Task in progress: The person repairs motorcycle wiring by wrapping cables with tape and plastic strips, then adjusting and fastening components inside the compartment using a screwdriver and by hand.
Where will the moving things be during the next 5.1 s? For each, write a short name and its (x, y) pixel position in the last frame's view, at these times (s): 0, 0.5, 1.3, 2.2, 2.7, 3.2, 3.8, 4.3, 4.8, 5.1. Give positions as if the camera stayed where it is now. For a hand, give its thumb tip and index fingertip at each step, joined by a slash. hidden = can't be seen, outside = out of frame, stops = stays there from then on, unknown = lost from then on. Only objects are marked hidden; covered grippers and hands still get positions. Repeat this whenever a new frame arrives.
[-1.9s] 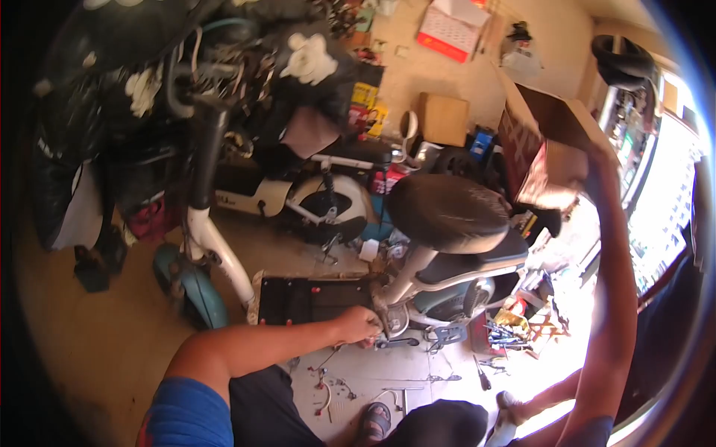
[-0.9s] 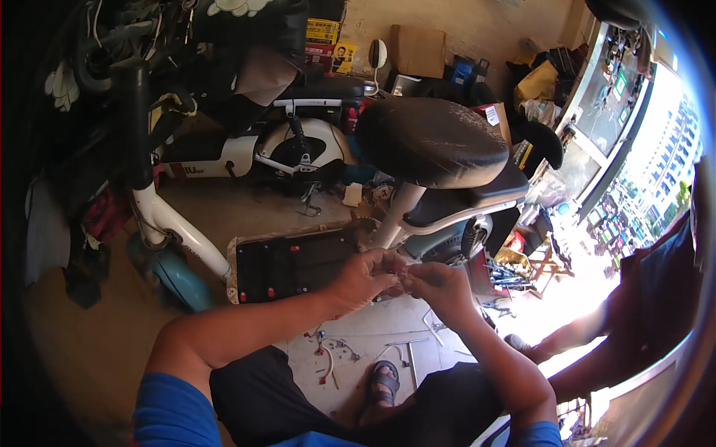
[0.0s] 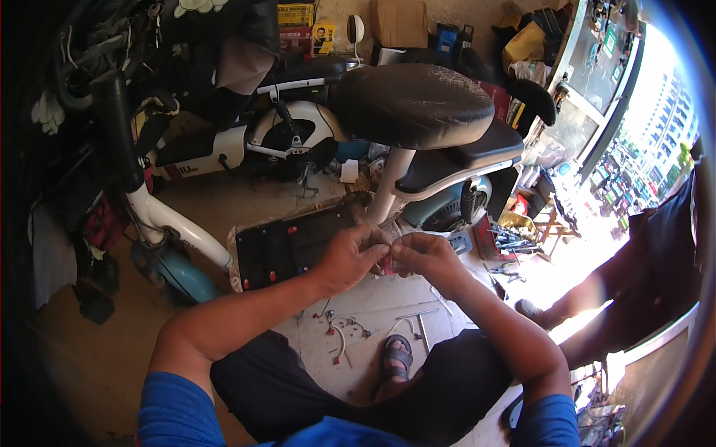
small red plastic bag: (387, 260) (394, 261) (400, 258) (444, 261) (417, 315) (401, 319) (412, 314) (403, 312) stops
left hand: (387, 248)/(388, 247) (390, 248)/(391, 241) (396, 246)/(396, 244) (437, 248)/(434, 247) (413, 312)/(409, 312) (397, 321)/(393, 318) (403, 330)/(402, 327) (397, 324)/(404, 314) stops
right hand: (396, 249)/(392, 253) (402, 240)/(393, 242) (409, 245)/(400, 244) (446, 244)/(436, 249) (420, 309)/(413, 315) (400, 315)/(396, 320) (411, 313)/(407, 317) (408, 315)/(407, 311) stops

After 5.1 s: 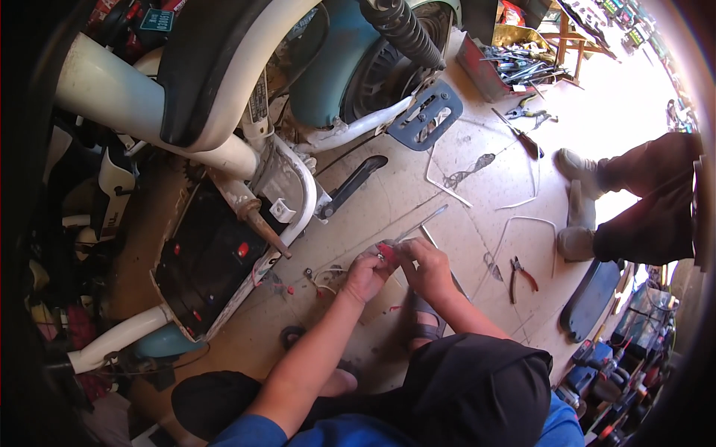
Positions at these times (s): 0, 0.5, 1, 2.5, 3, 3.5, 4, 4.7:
small red plastic bag: (387, 250) (454, 226) (474, 242) stops
white plastic packing straps: (526, 218) (526, 218) (526, 218) (557, 243) (419, 259) (325, 211) (374, 231) (381, 205)
left hand: (384, 262)/(393, 243) (362, 249)/(367, 243) (362, 236)/(366, 233) (476, 247)/(468, 241) (412, 235)/(432, 226) (265, 346)/(323, 289) (301, 381)/(352, 337) (295, 373)/(328, 317)
right hand: (404, 255)/(402, 250) (462, 229)/(463, 226) (513, 198)/(524, 184) (556, 260)/(551, 255) (509, 337)/(494, 330) unknown

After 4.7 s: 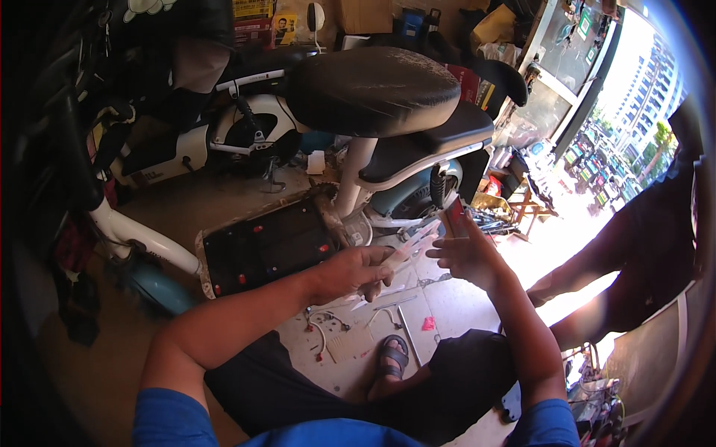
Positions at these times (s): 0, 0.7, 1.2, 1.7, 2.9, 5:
white plastic packing straps: (409, 248) (426, 227) (406, 224) (377, 247) (400, 284) (362, 253)
left hand: (392, 270)/(403, 259) (364, 228)/(363, 227) (358, 235)/(365, 243) (372, 242)/(399, 252) (397, 306)/(378, 304) (389, 291)/(400, 262)
right hand: (467, 215)/(442, 241) (480, 210)/(467, 208) (422, 279)/(404, 293) (382, 315)/(376, 330) (416, 251)/(408, 279) (389, 299)/(391, 295)

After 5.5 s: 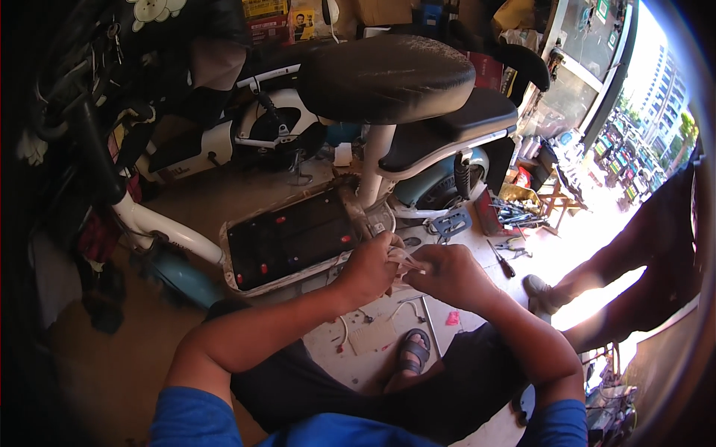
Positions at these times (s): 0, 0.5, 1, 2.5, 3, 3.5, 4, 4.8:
white plastic packing straps: (405, 263) (409, 263) (387, 233) hidden hidden hidden hidden hidden
red-handled screwdriver: (502, 263) (502, 263) (502, 263) (502, 263) (502, 263) (499, 267) (467, 312) (471, 281)
left hand: (401, 257)/(400, 248) (404, 279)/(423, 242) (365, 206)/(373, 209) (356, 298)/(363, 284) (338, 307)/(340, 298) (345, 318)/(348, 313) (365, 301)/(367, 296) (372, 311)/(375, 308)
right hand: (408, 277)/(416, 266) (410, 273)/(407, 272) (414, 256)/(406, 269) (483, 292)/(487, 292) (486, 286)/(501, 280) (502, 279)/(507, 275) (467, 325)/(473, 321) (483, 291)/(488, 286)

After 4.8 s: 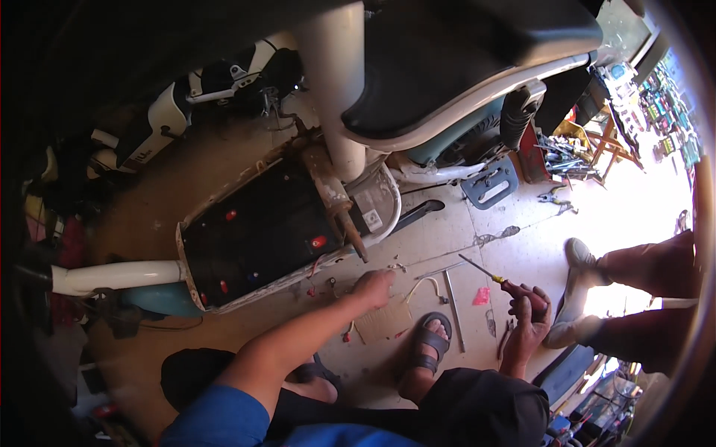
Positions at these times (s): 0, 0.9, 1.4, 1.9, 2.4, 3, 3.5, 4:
red-handled screwdriver: (512, 288) outside outside outside (365, 428) (478, 361) (464, 298) (411, 156)
small metal screw: hidden (204, 283) (220, 296) (230, 288) (242, 285) (265, 315) (267, 272) hidden
left hand: (384, 290)/(388, 285) (199, 292)/(206, 282) (211, 305)/(217, 291) (218, 297)/(227, 282) (229, 293)/(236, 278) (264, 310)/(270, 289) (264, 270)/(260, 234) (292, 186)/(295, 161)

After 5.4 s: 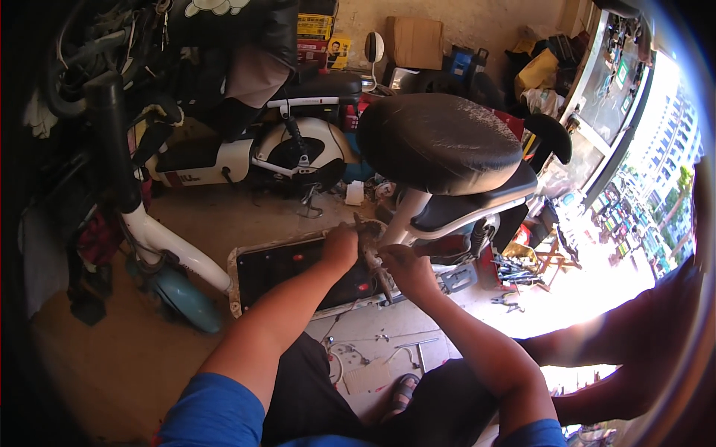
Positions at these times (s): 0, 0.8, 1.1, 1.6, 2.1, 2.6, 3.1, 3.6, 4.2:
red-handled screwdriver: (431, 248) (389, 227) (390, 231) (387, 227) (364, 213) (362, 209) (345, 213) (345, 212) (342, 208)
left hand: (357, 245)/(351, 239) (345, 242)/(348, 237) (346, 243)/(349, 237) (344, 245)/(346, 239) (342, 240)/(343, 230) (339, 242)/(340, 233) (345, 234)/(349, 223) (348, 231)/(348, 230) (351, 232)/(345, 234)
right hand: (387, 255)/(386, 251) (360, 241)/(361, 238) (359, 243)/(360, 240) (356, 243)/(358, 240) (348, 237)/(349, 237) (347, 237)/(346, 237) (347, 239)/(349, 236) (343, 206)/(341, 179) (342, 200)/(338, 179)

